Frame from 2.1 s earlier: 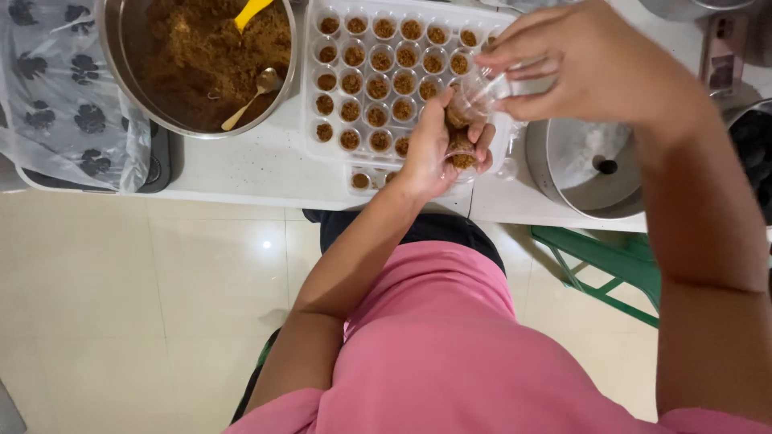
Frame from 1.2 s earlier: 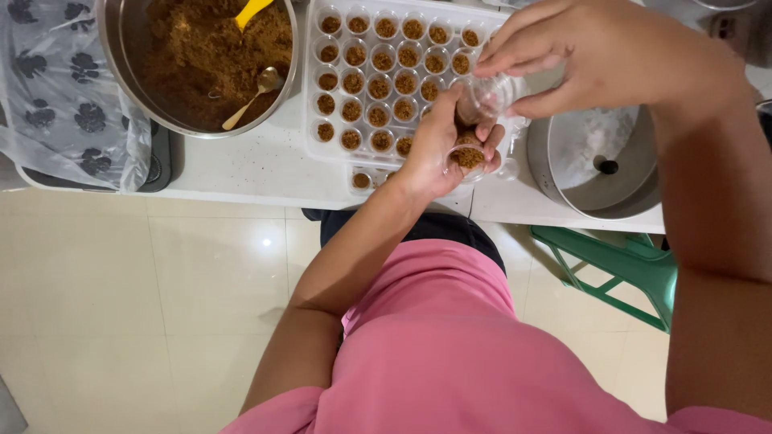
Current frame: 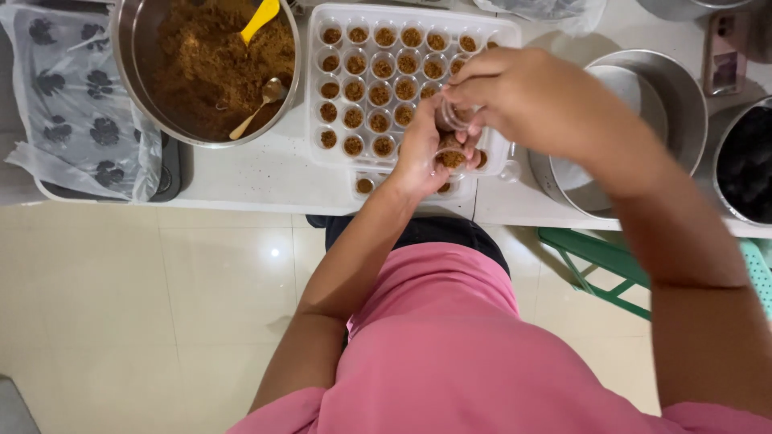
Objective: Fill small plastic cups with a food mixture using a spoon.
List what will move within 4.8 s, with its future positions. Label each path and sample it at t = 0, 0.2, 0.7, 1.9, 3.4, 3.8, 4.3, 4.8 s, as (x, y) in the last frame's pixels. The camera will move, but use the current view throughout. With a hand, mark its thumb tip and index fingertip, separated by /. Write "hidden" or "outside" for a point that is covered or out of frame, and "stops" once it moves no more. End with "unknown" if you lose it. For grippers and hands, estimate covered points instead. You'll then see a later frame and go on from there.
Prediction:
small plastic cup with brown crumbs: (446, 118) (448, 115) (446, 119) (446, 125) (447, 134) (448, 122) (451, 119) (451, 110)
empty clear plastic cup stack: (460, 111) (461, 109) (465, 113) (477, 122) (463, 127) (466, 120) (479, 111) (471, 101)
left hand: (438, 92)/(455, 128) (441, 95)/(467, 113) (443, 96)/(452, 132) (432, 105)/(457, 114) (434, 111)/(472, 133) (434, 96)/(466, 112) (436, 94)/(461, 133) (437, 89)/(473, 99)
right hand: (477, 123)/(447, 96) (471, 132)/(461, 101) (488, 134)/(450, 110) (475, 147)/(459, 96) (479, 135)/(445, 119) (478, 140)/(455, 102) (504, 140)/(476, 89) (469, 128)/(468, 101)

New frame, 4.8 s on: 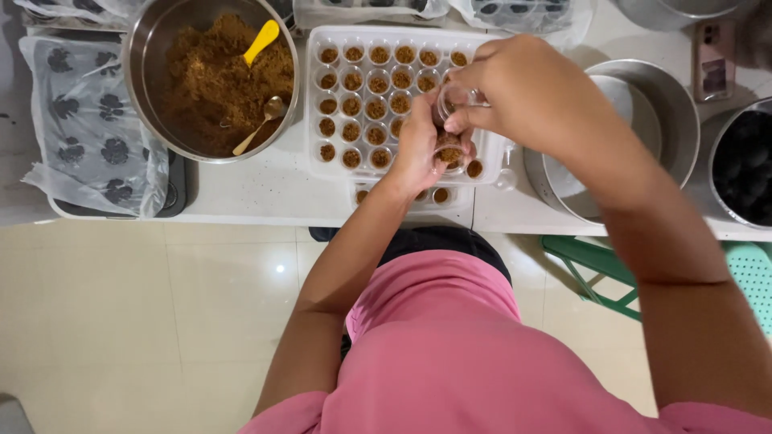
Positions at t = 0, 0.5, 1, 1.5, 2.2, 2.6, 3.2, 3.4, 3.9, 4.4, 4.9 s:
small plastic cup with brown crumbs: (449, 154) (445, 154) (445, 154) (444, 157) (440, 160) (439, 154) (443, 160) (444, 163) (439, 159) (433, 160) (438, 165)
left hand: (428, 92)/(463, 101) (430, 91)/(460, 109) (428, 87)/(457, 105) (429, 94)/(461, 109) (434, 94)/(455, 126) (436, 93)/(453, 137) (432, 96)/(458, 118) (431, 99)/(461, 114) (435, 103)/(449, 132) (433, 92)/(447, 132) (437, 91)/(447, 144)
right hand: (456, 128)/(454, 102) (481, 121)/(462, 69) (453, 124)/(458, 100) (469, 129)/(458, 80) (466, 126)/(443, 97) (473, 113)/(438, 96) (474, 126)/(448, 94) (477, 128)/(450, 89) (489, 113)/(445, 97) (476, 108)/(431, 94) (484, 111)/(434, 100)

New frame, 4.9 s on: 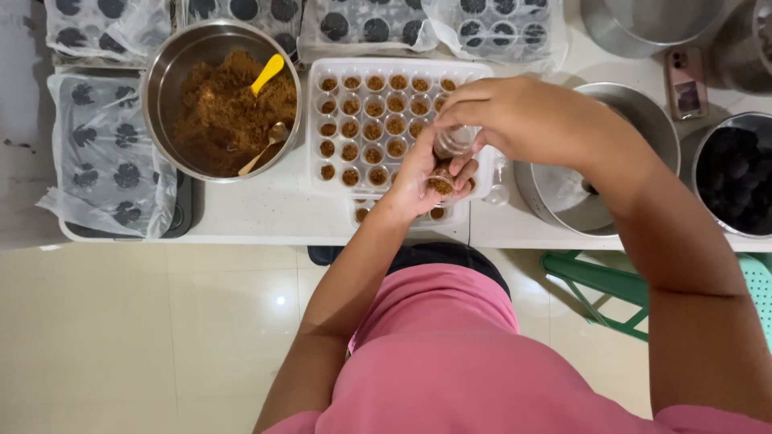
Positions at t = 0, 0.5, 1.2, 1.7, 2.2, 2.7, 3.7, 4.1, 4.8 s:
small plastic cup with brown crumbs: (446, 145) (432, 145) (429, 140) (433, 146) (436, 153) (425, 155) (424, 128) (427, 116) (421, 119)
small plastic cup with brown crumbs: (440, 184) (435, 186) (439, 187) (444, 187) (442, 191) (431, 190) (443, 155) (445, 145) (440, 147)
empty clear plastic cup stack: (458, 135) (448, 136) (451, 123) (441, 140) (446, 146) (512, 123) (462, 148) (458, 135) (452, 137)
left hand: (437, 118)/(448, 165) (417, 124)/(446, 141) (409, 122)/(444, 115) (416, 126)/(445, 141) (421, 134)/(449, 152) (406, 132)/(435, 151) (397, 128)/(428, 128) (398, 116)/(432, 116) (395, 115)/(439, 104)
right hand: (482, 134)/(437, 124) (481, 138)/(436, 115) (464, 145)/(445, 94) (449, 162)/(429, 123) (459, 165)/(433, 134) (531, 153)/(530, 98) (466, 176)/(468, 128) (491, 144)/(452, 114) (471, 145)/(444, 115)

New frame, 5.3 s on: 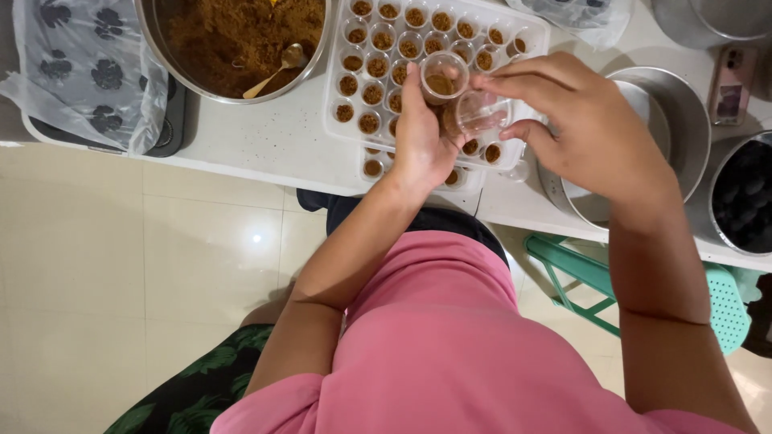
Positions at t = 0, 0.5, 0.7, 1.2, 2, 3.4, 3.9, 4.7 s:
small plastic cup with brown crumbs: (443, 77) (444, 73) (418, 69) (356, 38) (186, 84) (254, 48) (302, 51) (301, 57)
small plastic cup with brown crumbs: (456, 118) (447, 116) (436, 116) (374, 83) (211, 117) (273, 83) (323, 89) (324, 97)
empty clear plastic cup stack: (484, 112) (470, 113) (457, 104) (432, 22) hidden hidden hidden hidden
small gold metal spoon: (277, 71) (277, 71) (277, 71) (277, 71) (292, 70) (362, 40) (302, 62) (314, 72)
left hand: (411, 69)/(460, 74) (393, 58)/(458, 60) (376, 59)/(435, 55) (321, 36)/(373, 23) (166, 84)/(196, 80) (225, 42)/(263, 46) (272, 47)/(303, 51) (268, 50)/(302, 59)
right hand: (513, 127)/(487, 84) (485, 128)/(464, 87) (469, 125)/(459, 72) (447, 63)/outside (317, 43)/(330, 58) (429, 62)/(422, 78) (369, 68)/(380, 74) (369, 81)/(383, 86)

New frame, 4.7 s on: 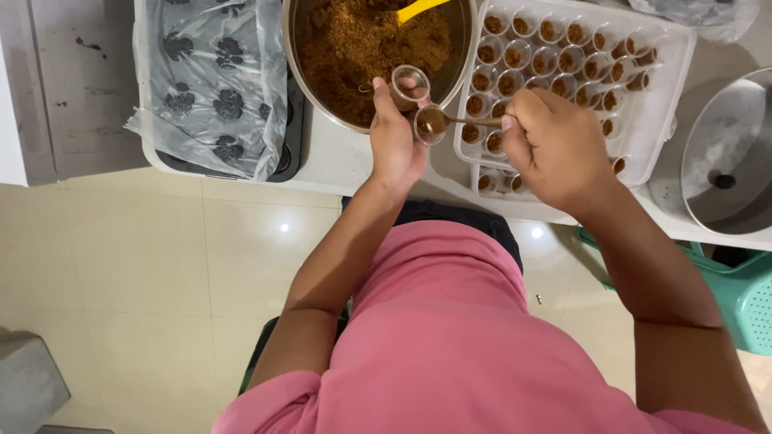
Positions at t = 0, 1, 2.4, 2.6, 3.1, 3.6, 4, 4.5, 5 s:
small plastic cup with brown crumbs: (409, 87) (365, 85) (384, 98) (372, 101) (350, 94) (416, 78) (502, 81) (529, 92) (515, 85)
small plastic cup with brown crumbs: (429, 124) (390, 118) (403, 145) (401, 136) (376, 136) (438, 116) (509, 123) (542, 131) (524, 126)
empty clear plastic cup stack: hidden hidden hidden hidden hidden (474, 112) (552, 107) (580, 108) (578, 129)
small gold metal spoon: (469, 121) (473, 70) (434, 125) (441, 115) (429, 82) (418, 51) stops
left hand: (376, 82)/(410, 89) (341, 83)/(374, 85) (360, 92)/(391, 102) (355, 106)/(377, 103) (337, 94)/(359, 92) (389, 72)/(430, 78) (472, 67)/(523, 72) (495, 76)/(548, 82) (488, 76)/(544, 76)
right hand: (507, 120)/(521, 125) (516, 71)/(516, 87) (470, 128)/(480, 127) (480, 102)/(484, 110) (432, 96)/(452, 94) (495, 89)/(505, 78) (556, 132)/(568, 41) (616, 83)/(596, 35) (585, 155)/(571, 105)

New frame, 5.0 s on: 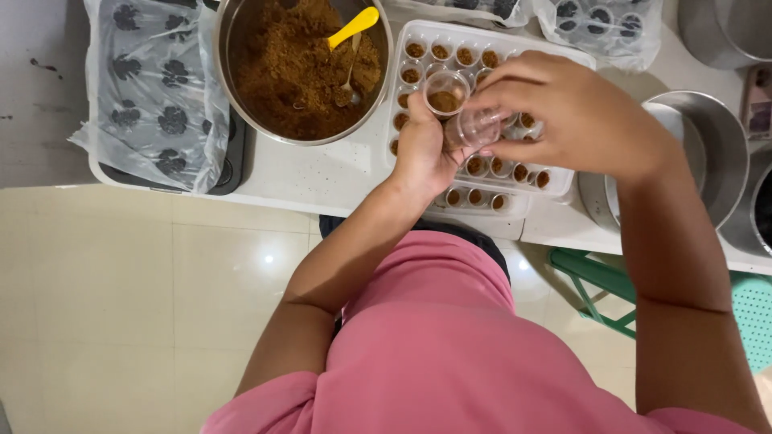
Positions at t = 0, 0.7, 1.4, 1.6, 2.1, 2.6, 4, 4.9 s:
small plastic cup with brown crumbs: (445, 94) (424, 82) (426, 96) (428, 95) (427, 96) (415, 95) (413, 90) (409, 88)
small plastic cup with brown crumbs: (457, 133) (438, 123) (438, 134) (440, 135) (438, 135) (428, 130) (418, 128) (419, 129)
empty clear plastic cup stack: (480, 125) (455, 115) (458, 125) (461, 121) (456, 125) (436, 126) (427, 119) (423, 123)
left hand: (419, 86)/(471, 86) (397, 79)/(446, 80) (400, 85)/(442, 90) (402, 83)/(443, 88) (398, 86)/(442, 86) (391, 89)/(426, 93) (383, 76)/(422, 82) (387, 80)/(436, 79)
right hand: (491, 150)/(470, 103) (477, 140)/(453, 99) (480, 149)/(461, 108) (476, 150)/(454, 108) (473, 154)/(455, 110) (439, 149)/(424, 104) (430, 137)/(431, 92) (442, 131)/(417, 105)

